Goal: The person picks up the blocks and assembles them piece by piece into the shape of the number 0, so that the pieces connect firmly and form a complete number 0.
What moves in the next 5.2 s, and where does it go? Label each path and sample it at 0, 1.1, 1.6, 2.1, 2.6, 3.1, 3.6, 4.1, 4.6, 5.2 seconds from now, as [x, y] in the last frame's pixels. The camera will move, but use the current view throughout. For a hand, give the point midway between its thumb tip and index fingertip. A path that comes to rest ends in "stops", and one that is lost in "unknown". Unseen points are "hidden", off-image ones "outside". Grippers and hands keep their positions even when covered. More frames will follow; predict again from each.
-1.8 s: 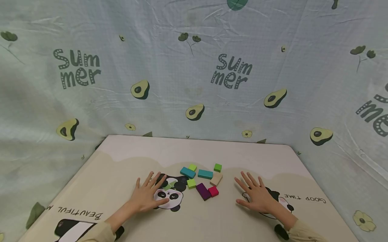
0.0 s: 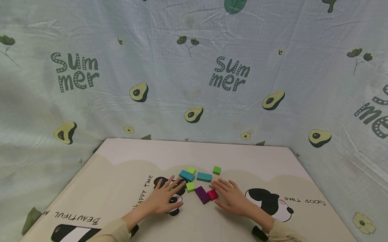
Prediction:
purple rectangular block: [202, 195] [202, 195] [201, 193] [200, 193] [200, 194] [200, 196] [205, 203] [202, 216] stops
right hand: [210, 192] [200, 198] [197, 196] [196, 194] [196, 195] [197, 196] [203, 205] [200, 219] stops

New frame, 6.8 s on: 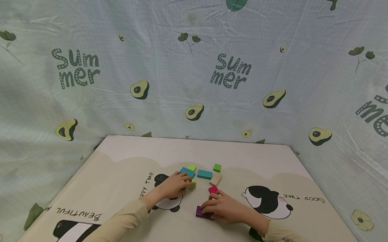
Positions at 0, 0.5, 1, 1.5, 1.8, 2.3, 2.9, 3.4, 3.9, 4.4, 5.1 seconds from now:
lime green square block: [192, 185] [192, 185] [192, 185] [192, 185] [191, 188] [188, 192] [188, 198] [190, 203] stops
left hand: [189, 187] [191, 184] [191, 185] [189, 184] [189, 187] [186, 191] [187, 197] [189, 202] stops

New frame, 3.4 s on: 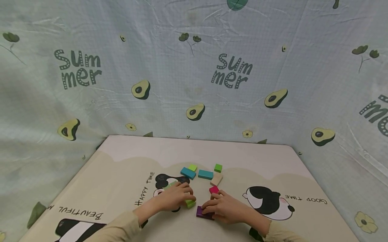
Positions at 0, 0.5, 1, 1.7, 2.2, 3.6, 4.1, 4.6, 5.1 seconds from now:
left hand: [189, 202] [191, 204] [192, 205] [191, 203] [188, 212] stops

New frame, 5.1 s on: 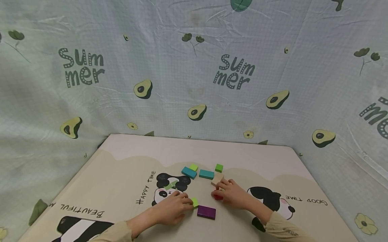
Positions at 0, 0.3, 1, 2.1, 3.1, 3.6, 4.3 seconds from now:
pinkish red square block: [218, 195] [220, 199] [221, 204] [221, 210] stops
right hand: [214, 198] [216, 200] [217, 205] [217, 211] [216, 212] [214, 201] [214, 186]

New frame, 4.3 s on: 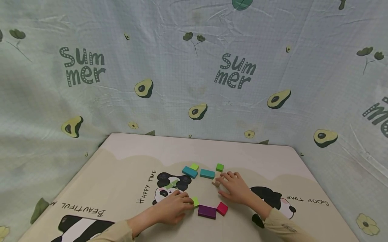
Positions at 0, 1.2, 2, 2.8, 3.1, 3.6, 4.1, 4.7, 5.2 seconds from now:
natural wood rectangular block: [217, 179] [218, 180] [221, 184] [224, 190] [224, 192] [224, 195] stops
right hand: [214, 186] [214, 184] [217, 186] [220, 190] [221, 193] [221, 196] [221, 197] [221, 197] [220, 193]

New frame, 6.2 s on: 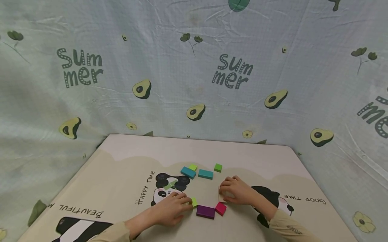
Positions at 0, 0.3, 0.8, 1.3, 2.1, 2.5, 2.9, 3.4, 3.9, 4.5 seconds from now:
teal rectangular block: [188, 173] [188, 173] [188, 173] [188, 173] [190, 173] [190, 173] [189, 174] [188, 176] [186, 179] [185, 182]
left hand: [187, 212] [186, 211] [188, 199] [185, 178] [190, 172] [190, 172] [188, 172] [186, 175] [184, 177] [184, 181]

